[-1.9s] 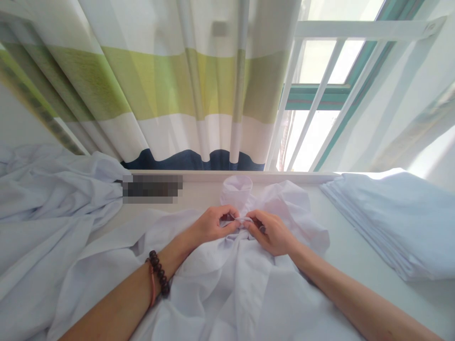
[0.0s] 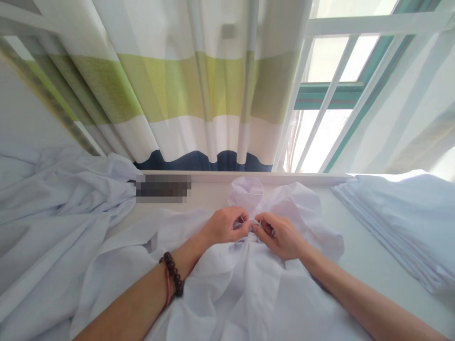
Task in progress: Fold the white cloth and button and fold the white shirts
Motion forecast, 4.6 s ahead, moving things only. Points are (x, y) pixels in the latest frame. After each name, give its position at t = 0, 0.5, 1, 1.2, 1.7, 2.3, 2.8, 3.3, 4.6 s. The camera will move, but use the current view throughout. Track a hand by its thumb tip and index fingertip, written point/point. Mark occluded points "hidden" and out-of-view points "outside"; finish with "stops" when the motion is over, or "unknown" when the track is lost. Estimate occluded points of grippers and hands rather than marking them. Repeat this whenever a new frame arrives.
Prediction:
left hand: (248, 224)/(247, 224) (250, 226)/(249, 223) (247, 222)/(248, 221) (242, 220)/(247, 222) (242, 216)/(248, 219) (244, 218)/(249, 220) (244, 226)/(249, 225) (251, 230)/(250, 225) (254, 230)/(253, 226)
right hand: (257, 227)/(259, 229) (256, 229)/(255, 229) (261, 225)/(254, 225) (262, 226)/(251, 228) (262, 230)/(249, 229) (259, 227)/(253, 223) (258, 230)/(255, 228) (257, 229)/(256, 230) (258, 224)/(260, 232)

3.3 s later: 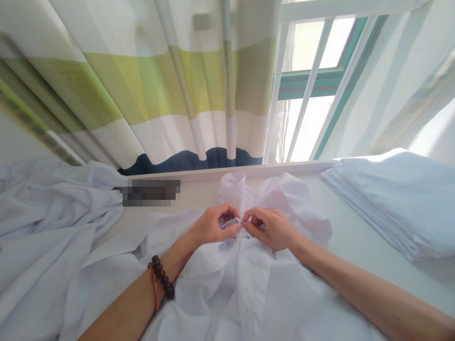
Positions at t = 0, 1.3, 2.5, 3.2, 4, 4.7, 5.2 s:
left hand: (239, 225)/(238, 221) (242, 225)/(241, 221) (229, 244)/(218, 247) (250, 224)/(246, 228) (260, 248)/(248, 252) (244, 231)/(236, 238) (242, 214)/(241, 214)
right hand: (246, 224)/(245, 224) (245, 219)/(249, 226) (256, 216)/(258, 216) (257, 256)/(254, 245) (264, 213)/(267, 215) (269, 203)/(266, 210) (257, 232)/(269, 233)

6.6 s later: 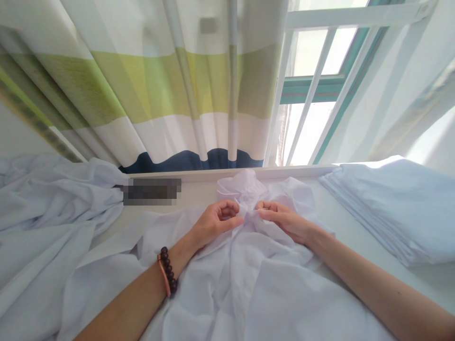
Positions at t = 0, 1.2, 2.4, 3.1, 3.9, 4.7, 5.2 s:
left hand: (244, 220)/(238, 214) (252, 235)/(242, 229) (251, 232)/(243, 228) (252, 234)/(244, 230) (253, 235)/(244, 233) (255, 237)/(249, 220) (253, 236)/(247, 227)
right hand: (259, 215)/(261, 215) (252, 231)/(254, 225) (251, 229)/(254, 224) (251, 228)/(254, 222) (253, 223)/(254, 221) (255, 231)/(255, 224) (254, 230)/(261, 224)

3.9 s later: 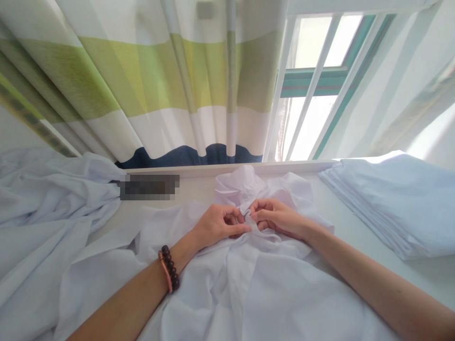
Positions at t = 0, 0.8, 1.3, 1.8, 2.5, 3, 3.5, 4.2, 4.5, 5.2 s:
left hand: (251, 230)/(242, 228) (253, 233)/(247, 216) (251, 231)/(245, 222) (250, 228)/(246, 225) (244, 221)/(246, 224) (245, 222)/(246, 226) (244, 216)/(237, 228) (240, 219)/(238, 230) (243, 217)/(239, 228) (243, 223)/(236, 230)
right hand: (251, 218)/(252, 217) (253, 226)/(252, 219) (252, 225)/(259, 219) (253, 226)/(258, 221) (247, 220)/(251, 223) (248, 216)/(261, 227) (247, 219)/(252, 227) (247, 217)/(255, 229) (247, 214)/(256, 228) (247, 223)/(254, 232)

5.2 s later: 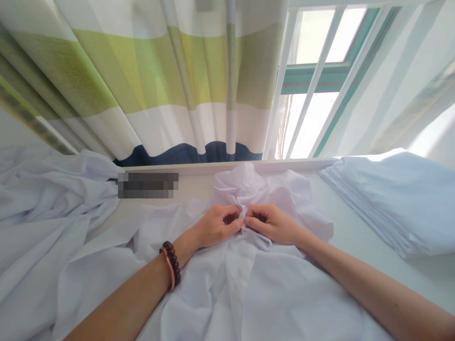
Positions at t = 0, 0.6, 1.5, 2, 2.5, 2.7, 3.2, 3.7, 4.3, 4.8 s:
white button-up shirt: (239, 261) (239, 262) (239, 262) (239, 262) (239, 262) (239, 261) (238, 258) (238, 259) (244, 258) (249, 253)
left hand: (243, 221)/(235, 229) (241, 224)/(233, 229) (242, 221)/(237, 227) (242, 220)/(239, 222) (243, 221)/(239, 223) (245, 220)/(242, 221) (242, 208)/(237, 210) (232, 223)/(236, 215) (233, 199)/(230, 216) (240, 249)/(231, 267)
right hand: (246, 222)/(253, 230) (248, 226)/(256, 229) (249, 220)/(254, 231) (248, 220)/(255, 229) (248, 220)/(254, 229) (248, 222)/(257, 232) (253, 216)/(272, 228) (242, 239)/(264, 241) (262, 194)/(261, 200) (260, 204)/(256, 215)

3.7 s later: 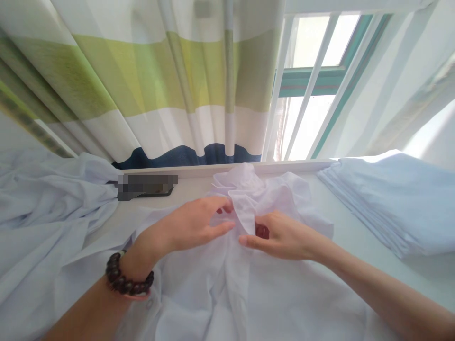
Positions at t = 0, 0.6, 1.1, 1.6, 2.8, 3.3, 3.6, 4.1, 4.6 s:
white button-up shirt: (238, 260) (243, 260) (248, 255) (250, 232) (261, 229) (263, 255) (267, 248) (273, 249) (263, 256)
left hand: (232, 225)/(235, 217) (233, 201)/(229, 218) (240, 251)/(231, 269) (245, 187)/(243, 197) unknown
right hand: (241, 241)/(264, 243) (261, 196)/(260, 202) (259, 206)/(255, 217) (257, 174)/(262, 184) (276, 186)/(270, 182) (276, 215)/(269, 215) (286, 206)/(274, 211) (276, 233)/(270, 231) (282, 225)/(274, 235)

